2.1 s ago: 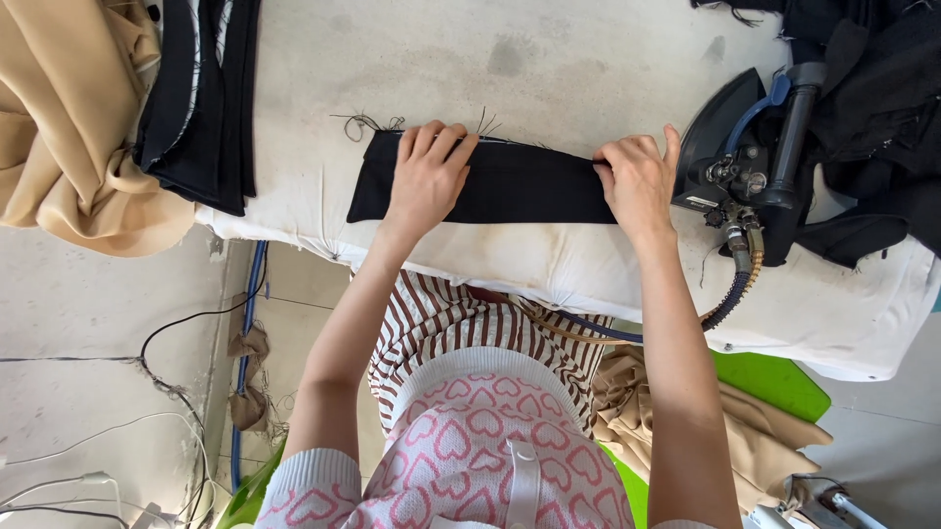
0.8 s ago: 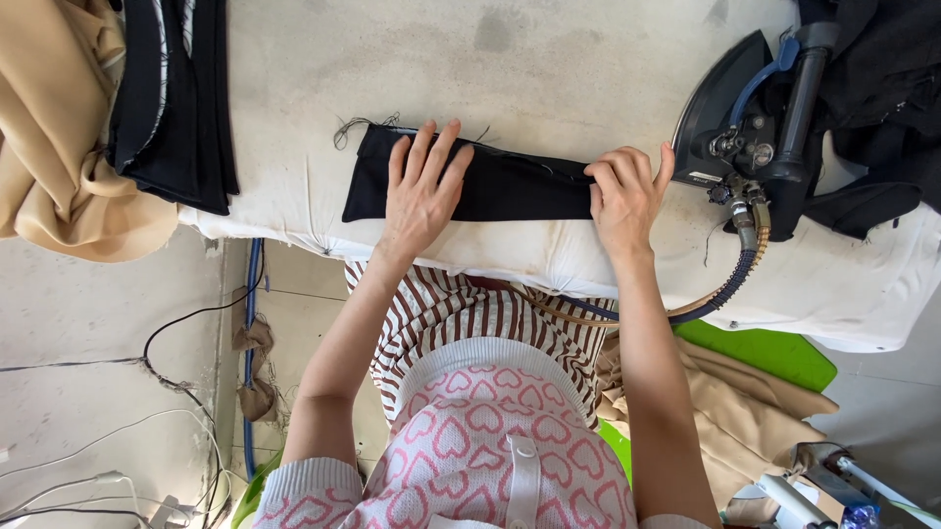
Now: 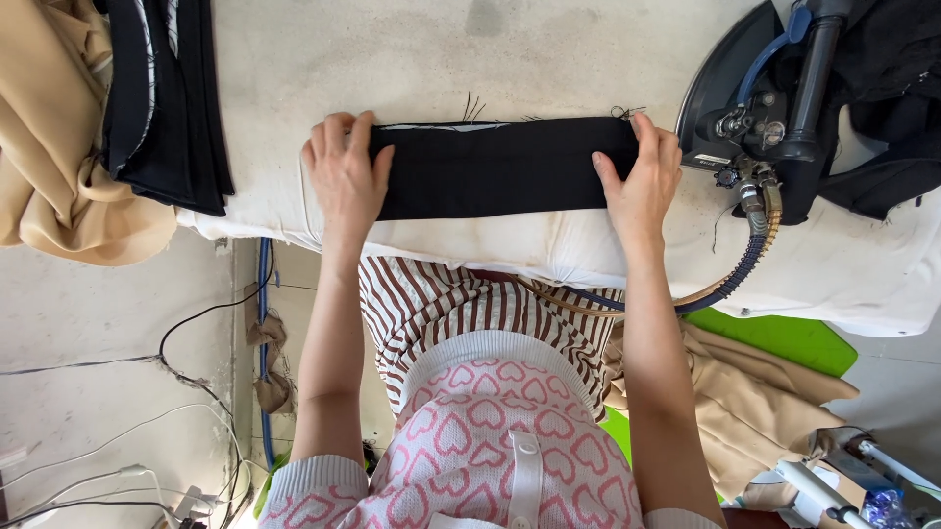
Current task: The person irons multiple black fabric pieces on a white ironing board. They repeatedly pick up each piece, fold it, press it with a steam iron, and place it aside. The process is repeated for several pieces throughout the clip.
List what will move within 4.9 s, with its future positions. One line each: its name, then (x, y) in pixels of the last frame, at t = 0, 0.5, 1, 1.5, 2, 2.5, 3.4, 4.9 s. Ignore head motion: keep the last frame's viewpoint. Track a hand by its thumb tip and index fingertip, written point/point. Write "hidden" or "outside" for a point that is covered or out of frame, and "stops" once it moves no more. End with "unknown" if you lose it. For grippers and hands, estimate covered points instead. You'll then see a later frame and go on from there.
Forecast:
black fabric collar piece: (493, 169) (496, 161) (481, 144) (479, 143) (476, 143) (476, 140) (479, 157) (504, 178)
left hand: (389, 149)/(372, 121) (367, 165)/(361, 161) (344, 189)/(351, 184) (353, 189)/(355, 183) (355, 181)/(352, 177) (356, 183)/(352, 167) (420, 153)/(418, 135) (484, 176)/(484, 165)
right hand: (599, 155)/(638, 117) (635, 150)/(636, 139) (612, 187)/(606, 180) (612, 183)/(604, 179) (607, 188)/(601, 179) (609, 184)/(597, 168) (540, 132)/(532, 98) (563, 156)/(563, 144)

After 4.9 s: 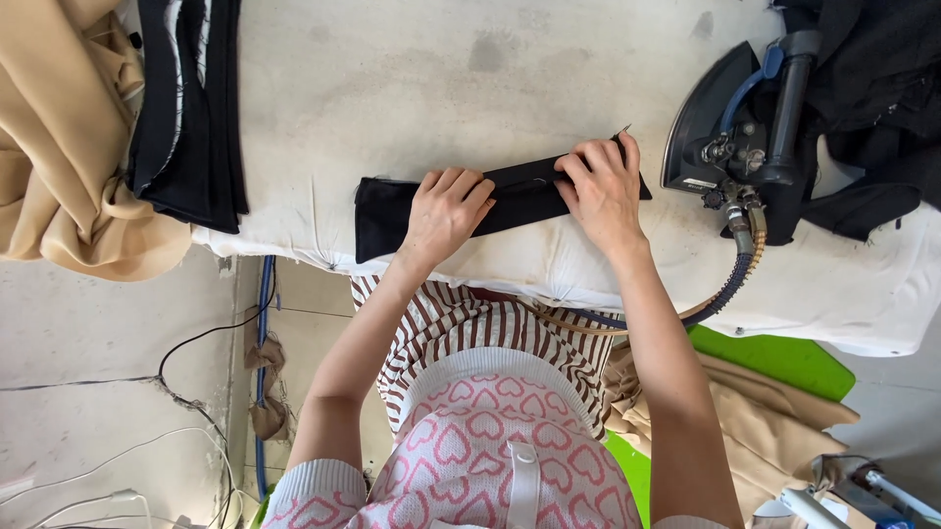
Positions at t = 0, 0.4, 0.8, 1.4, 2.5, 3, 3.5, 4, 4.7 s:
black fabric collar piece: (507, 198) (511, 205) (513, 206) (517, 204) (501, 176) (484, 178) (486, 175) (483, 179) (490, 177)
left hand: (488, 197)/(488, 187) (494, 197)/(491, 198) (493, 185)/(492, 188) (501, 201)/(499, 196) (474, 181)/(484, 166) (523, 188)/(516, 170) (542, 192)/(535, 166) (546, 183)/(536, 170) (578, 177)/(579, 130)
right hand: (562, 179)/(562, 168) (557, 188)/(562, 179) (555, 187)/(552, 182) (568, 182)/(564, 162) (619, 140)/(600, 153) (606, 159)/(597, 144) (605, 130)/(610, 117) (603, 118)/(611, 109) (667, 92)/(694, 75)

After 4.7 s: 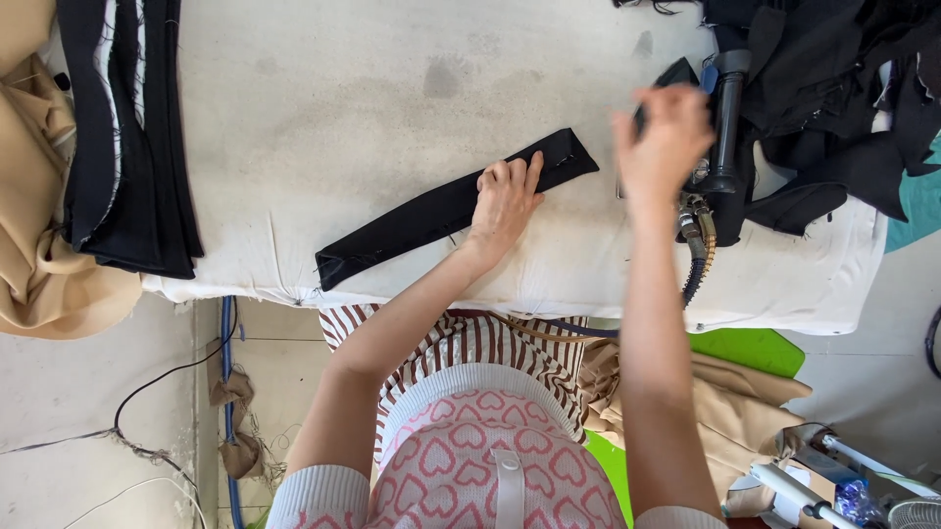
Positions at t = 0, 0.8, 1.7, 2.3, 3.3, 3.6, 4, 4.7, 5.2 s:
black fabric collar piece: (456, 201) (452, 203) (428, 215) (417, 216) (431, 189) (420, 187) (432, 185) (477, 174) (462, 199)
steam iron: (691, 132) (606, 156) (526, 178) (524, 177) (359, 222) (359, 223) (359, 220) (431, 203) (620, 148)
left hand: (541, 195)/(538, 152) (536, 196)/(534, 154) (355, 226)/(364, 202) (298, 230)/(314, 239) (172, 334)/(192, 307) (164, 333)/(171, 309) (191, 333)/(195, 312) (256, 295)/(278, 278) (361, 225)/(338, 214)
right hand: (618, 115)/(641, 99) (606, 126)/(624, 129) (516, 168)/(542, 149) (527, 158)/(549, 148) (326, 264)/(356, 224) (326, 264)/(358, 224) (323, 263)/(357, 224) (401, 216)/(437, 188) (621, 108)/(653, 122)

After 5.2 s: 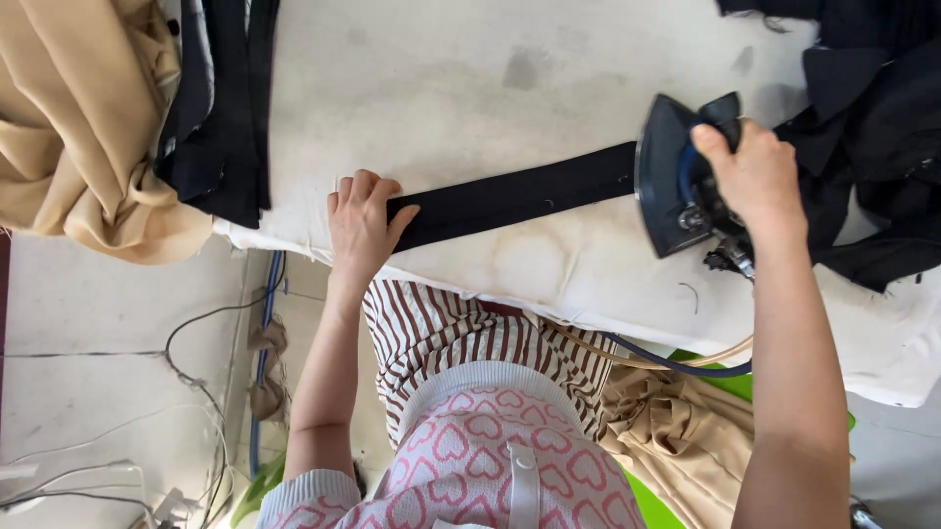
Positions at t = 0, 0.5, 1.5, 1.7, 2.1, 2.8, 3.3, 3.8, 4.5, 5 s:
black fabric collar piece: (515, 195) (485, 128) (360, 73) stops
steam iron: (688, 169) (744, 166) (739, 165) (740, 164) stops
left hand: (412, 205)/(393, 191) (420, 33)/(414, 44) (357, 67)/(359, 14) (521, 79)/(526, 38) (542, 87)/(550, 67) (566, 99)/(560, 45) (564, 99)/(560, 46) (563, 100)/(558, 47) (561, 101)/(556, 48) (401, 104)/(390, 38)
right hand: (698, 128)/(730, 147) (793, 103)/(807, 128) (793, 99)/(799, 128) (795, 98)/(802, 124) (797, 96)/(802, 125) (793, 92)/(792, 130) (794, 91)/(793, 127) (791, 90)/(791, 127) (791, 89)/(794, 124) (791, 92)/(804, 118)

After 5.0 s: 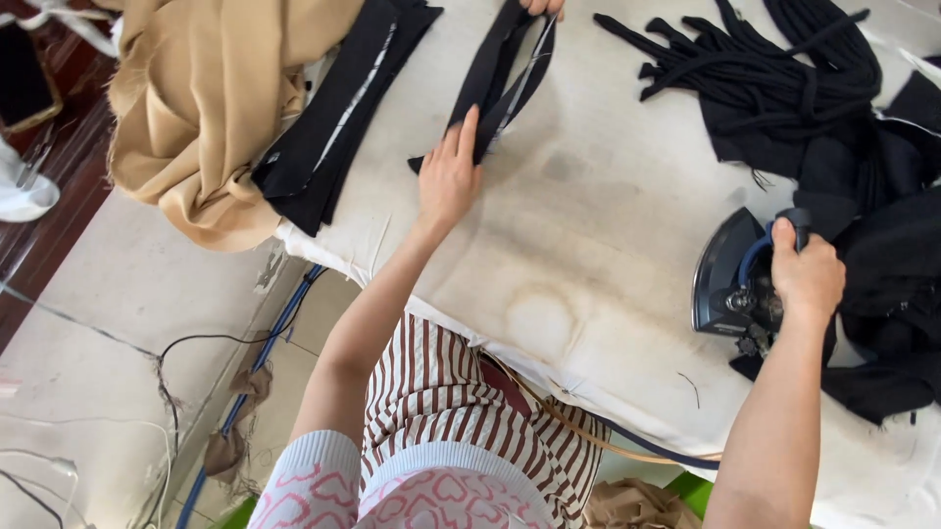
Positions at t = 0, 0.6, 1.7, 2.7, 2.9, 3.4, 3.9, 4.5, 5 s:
black fabric collar piece: (515, 85) (529, 180) (532, 217) (570, 369) (551, 296) (552, 271) (548, 273) (544, 275) (539, 267)
steam iron: (741, 273) (744, 278) (747, 277) (760, 278) stops
left hand: (468, 167)/(476, 115) (506, 246)/(495, 244) (512, 267)/(509, 277) (510, 356)/(532, 331) (485, 289)/(490, 270) (476, 245)/(479, 241) (463, 237)/(456, 245) (458, 241)/(472, 243) (449, 236)/(458, 230)
right hand: (784, 222)/(797, 249) (786, 224)/(799, 255) (787, 229)/(818, 235) (685, 372)/(665, 366) (674, 273)/(663, 264) (648, 254)/(648, 245) (656, 272)/(658, 268) (664, 290)/(661, 292) (654, 263)/(650, 257)

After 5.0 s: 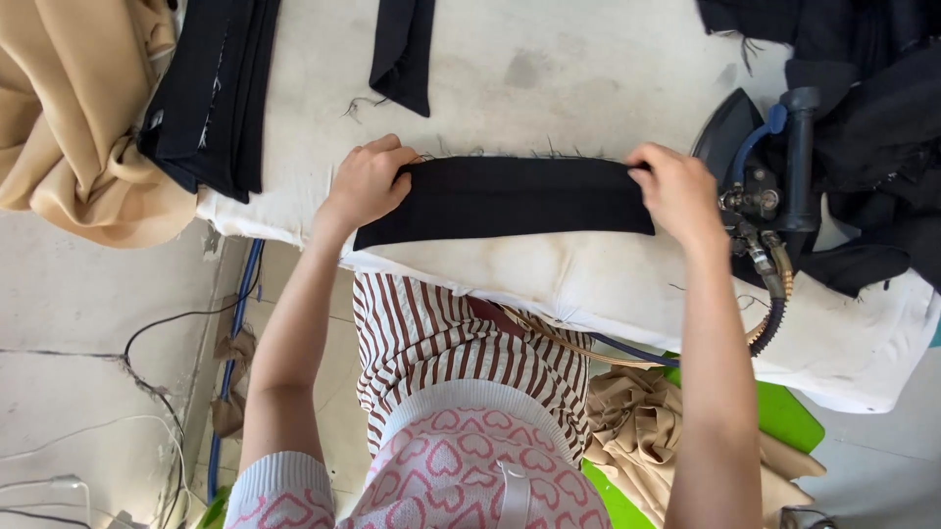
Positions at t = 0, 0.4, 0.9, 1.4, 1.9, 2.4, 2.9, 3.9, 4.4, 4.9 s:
black fabric collar piece: (512, 195) (523, 198) (525, 208) (521, 209) (508, 210) (507, 210) (506, 207) (505, 209) (489, 207) (480, 209)
steam iron: (753, 162) (753, 162) (753, 162) (753, 162) (753, 162) (753, 162) (734, 176) (600, 203) stops
left hand: (404, 180)/(413, 170) (495, 188)/(490, 159) (504, 187)/(506, 187) (500, 216)/(512, 201) (532, 219)/(552, 196) (548, 218)/(599, 199) (550, 214)/(599, 196) (415, 190)/(422, 175) (390, 182)/(392, 186) (378, 201)/(388, 190)
right hand: (639, 174)/(634, 167) (588, 186)/(586, 157) (599, 186)/(600, 184) (628, 205)/(621, 199) (631, 225)/(624, 204) (665, 204)/(671, 183) (756, 156)/(771, 168) (598, 200)/(636, 201) (606, 200)/(646, 192) (607, 204)/(647, 196)

